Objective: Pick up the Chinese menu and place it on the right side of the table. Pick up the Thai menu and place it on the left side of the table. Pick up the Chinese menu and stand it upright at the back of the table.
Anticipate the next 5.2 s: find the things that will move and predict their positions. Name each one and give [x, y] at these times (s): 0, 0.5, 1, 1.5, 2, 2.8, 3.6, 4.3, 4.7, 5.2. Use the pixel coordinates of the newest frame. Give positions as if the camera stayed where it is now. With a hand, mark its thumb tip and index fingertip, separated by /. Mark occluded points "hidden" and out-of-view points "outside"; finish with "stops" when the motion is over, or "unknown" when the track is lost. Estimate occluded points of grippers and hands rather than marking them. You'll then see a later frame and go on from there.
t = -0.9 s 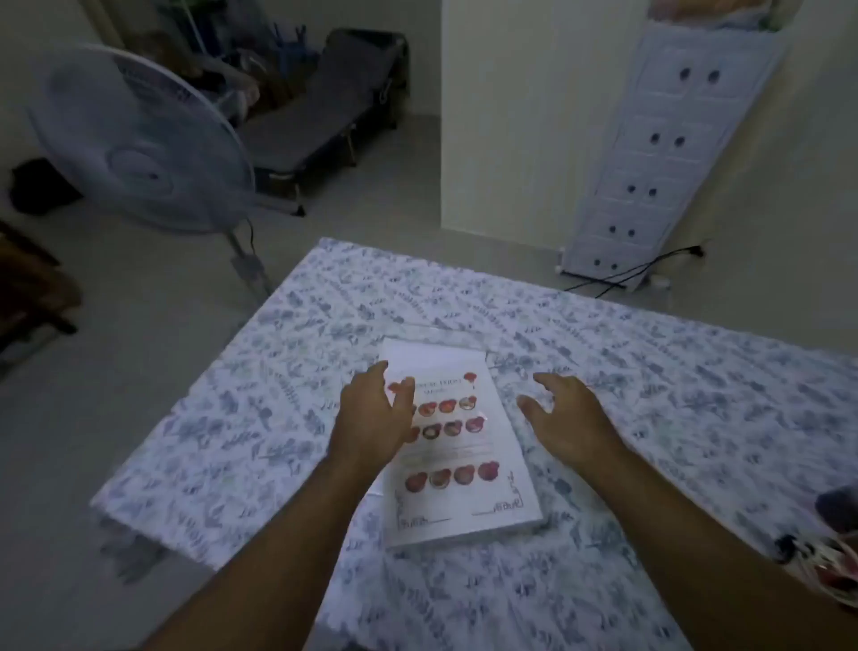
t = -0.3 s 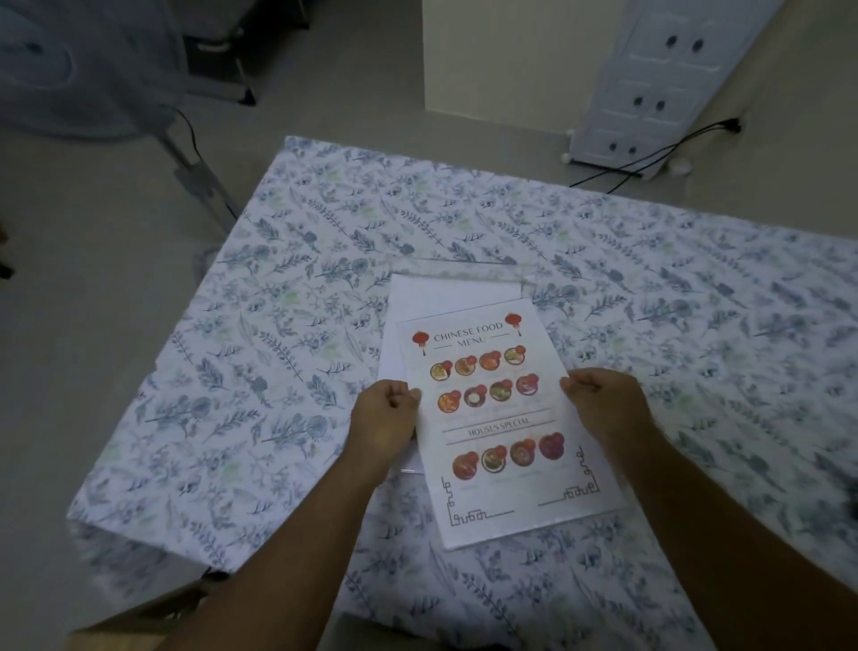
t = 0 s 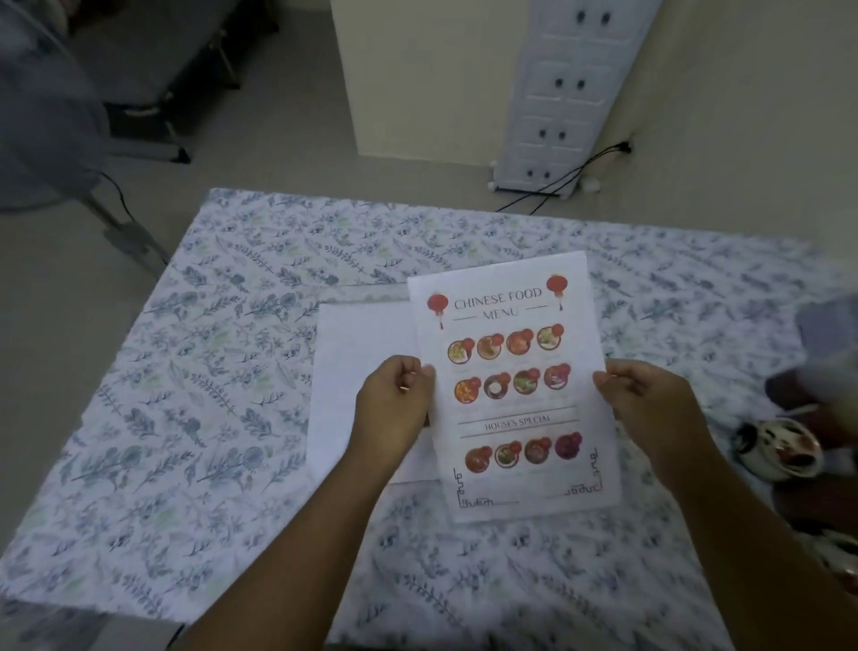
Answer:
Chinese food menu in clear stand: [512, 387] [642, 380] [638, 379] [642, 387] [642, 387] [642, 387] [642, 387] [642, 387] [642, 387] [639, 375]
Thai food menu in clear stand: [365, 376] [365, 376] [365, 376] [365, 376] [383, 389] [380, 351] [331, 346] [314, 355] stops
left hand: [430, 366]/[435, 378] [554, 360]/[561, 357] [558, 367]/[564, 361] [452, 426]/[431, 390] [333, 432]/[297, 409] [248, 349]/[267, 340] [218, 320]/[239, 320] [362, 432]/[339, 378] [538, 439]/[513, 370] [565, 354]/[589, 361]
right hand: [607, 373]/[603, 370] [737, 403]/[732, 395] [738, 410]/[732, 405] [548, 478]/[544, 435] [418, 433]/[443, 411] [440, 353]/[433, 335] [402, 332]/[400, 335] [450, 452]/[463, 390] [610, 479]/[652, 427] [746, 381]/[733, 389]

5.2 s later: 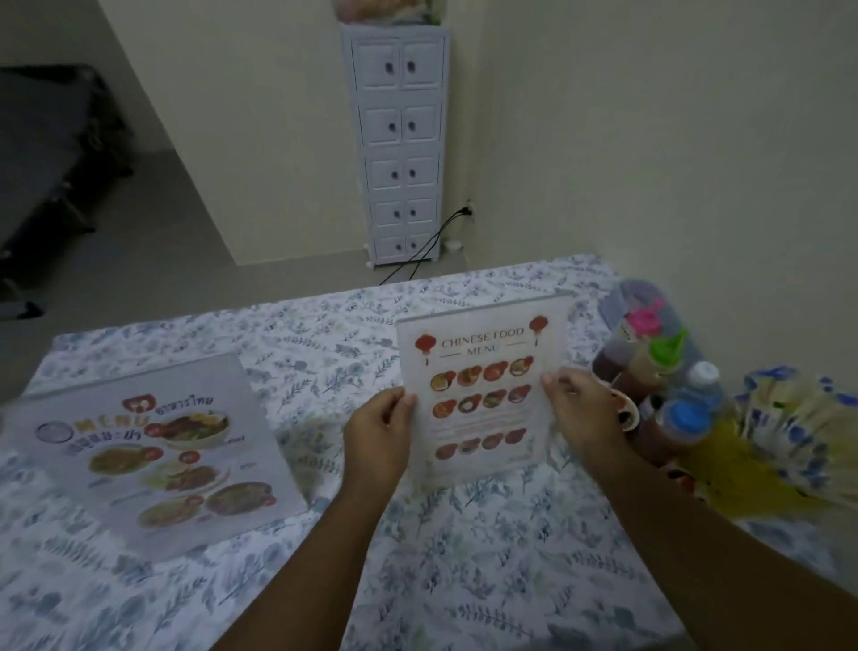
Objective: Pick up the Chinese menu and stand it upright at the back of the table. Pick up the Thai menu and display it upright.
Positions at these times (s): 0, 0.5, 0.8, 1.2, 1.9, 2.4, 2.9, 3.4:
Chinese food menu in clear stand: [481, 392] [523, 220] [548, 233] [546, 239] [540, 241] [540, 241] hidden hidden
Thai food menu in clear stand: [168, 463] [168, 463] [168, 463] [168, 463] [168, 463] [168, 463] [148, 450] [39, 309]
left hand: [407, 392]/[425, 393] [477, 207]/[491, 208] [506, 225]/[514, 220] [504, 231]/[503, 230] [443, 349]/[415, 317] [233, 517]/[189, 473] [33, 467]/[60, 454] outside
right hand: [545, 371]/[539, 380] [583, 195]/[579, 203] [600, 219]/[597, 226] [597, 225]/[596, 235] [485, 335]/[499, 301] [307, 463]/[318, 407] [232, 423]/[234, 439] [118, 300]/[120, 309]

